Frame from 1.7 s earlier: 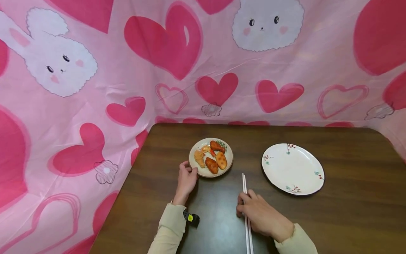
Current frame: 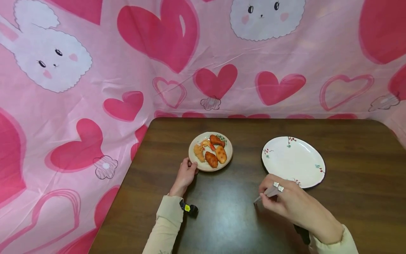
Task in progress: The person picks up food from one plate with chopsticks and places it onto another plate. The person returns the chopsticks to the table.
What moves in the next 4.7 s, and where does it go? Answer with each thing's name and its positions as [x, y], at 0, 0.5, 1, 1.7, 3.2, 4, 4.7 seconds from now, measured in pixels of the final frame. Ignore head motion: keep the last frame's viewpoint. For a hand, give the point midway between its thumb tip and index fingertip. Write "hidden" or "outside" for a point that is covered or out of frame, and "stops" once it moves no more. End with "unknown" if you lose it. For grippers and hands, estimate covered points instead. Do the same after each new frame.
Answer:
pair of white chopsticks: [269, 193] [269, 187] [273, 190] [255, 160] [220, 143] [221, 145] [225, 146]
right hand: [261, 197] [264, 192] [265, 197] [242, 163] [214, 142] [217, 144] [218, 146]

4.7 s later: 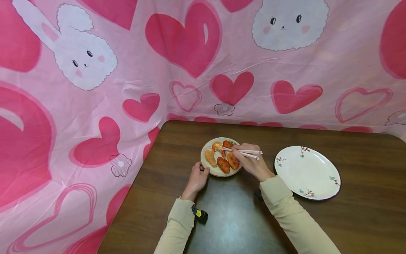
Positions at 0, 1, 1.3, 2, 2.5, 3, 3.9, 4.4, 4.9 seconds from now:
pair of white chopsticks: [240, 151] [245, 154] [249, 155] [272, 156] [302, 160] [336, 167] [327, 169] [324, 168] [328, 168]
orange shrimp: [218, 146] [220, 145] [223, 143] [239, 138] [267, 138] [298, 144] [298, 153] stops
right hand: [232, 151] [237, 153] [241, 153] [262, 152] [292, 155] [326, 162] [321, 164] stops

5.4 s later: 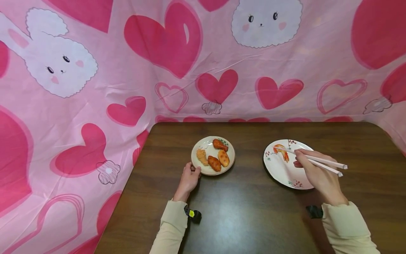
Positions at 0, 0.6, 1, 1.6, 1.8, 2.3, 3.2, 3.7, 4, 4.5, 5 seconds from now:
pair of white chopsticks: [311, 159] [272, 160] [245, 165] [229, 169] [227, 169] [221, 163] [221, 155] [223, 155] [224, 158] [226, 161] [228, 162]
pale golden breaded drumstick: [202, 156] [202, 156] [202, 156] [202, 156] [202, 156] [202, 155] [202, 153] [204, 151] [204, 151] stops
right hand: [299, 152] [262, 156] [236, 162] [219, 166] [218, 167] [214, 162] [214, 155] [217, 154] [217, 157] [218, 159] [220, 160]

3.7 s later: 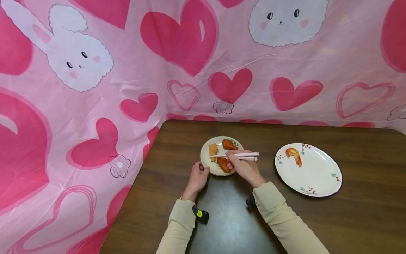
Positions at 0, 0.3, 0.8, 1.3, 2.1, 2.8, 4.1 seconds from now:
pair of white chopsticks: [233, 156] [234, 159] [237, 162] [239, 164] [241, 165] [251, 166] [292, 164]
pale golden breaded drumstick: [213, 151] [214, 151] [215, 150] [216, 149] [217, 148] [222, 142] [259, 134]
right hand: [227, 155] [227, 158] [228, 160] [230, 161] [231, 162] [241, 162] [282, 157]

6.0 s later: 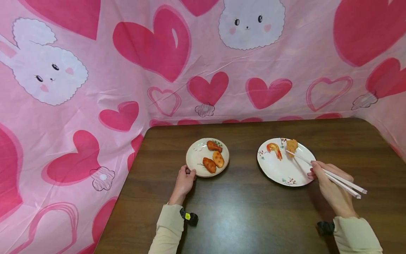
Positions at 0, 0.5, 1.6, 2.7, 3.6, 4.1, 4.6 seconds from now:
pair of white chopsticks: [324, 171] [319, 171] [308, 168] [308, 166] [266, 161] [244, 158] [234, 154]
right hand: [316, 164] [311, 165] [304, 162] [301, 159] [256, 158] [237, 159] [227, 152]

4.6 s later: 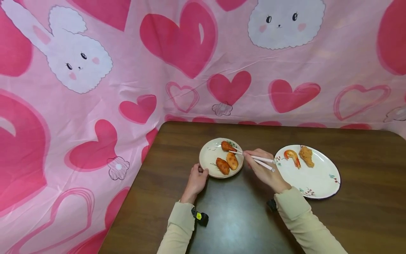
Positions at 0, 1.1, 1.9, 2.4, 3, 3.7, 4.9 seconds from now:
pair of white chopsticks: [251, 157] [243, 147] [247, 148] [249, 150] [251, 155] [252, 158] [261, 161]
right hand: [244, 155] [239, 148] [239, 151] [242, 152] [243, 156] [244, 159] [252, 162]

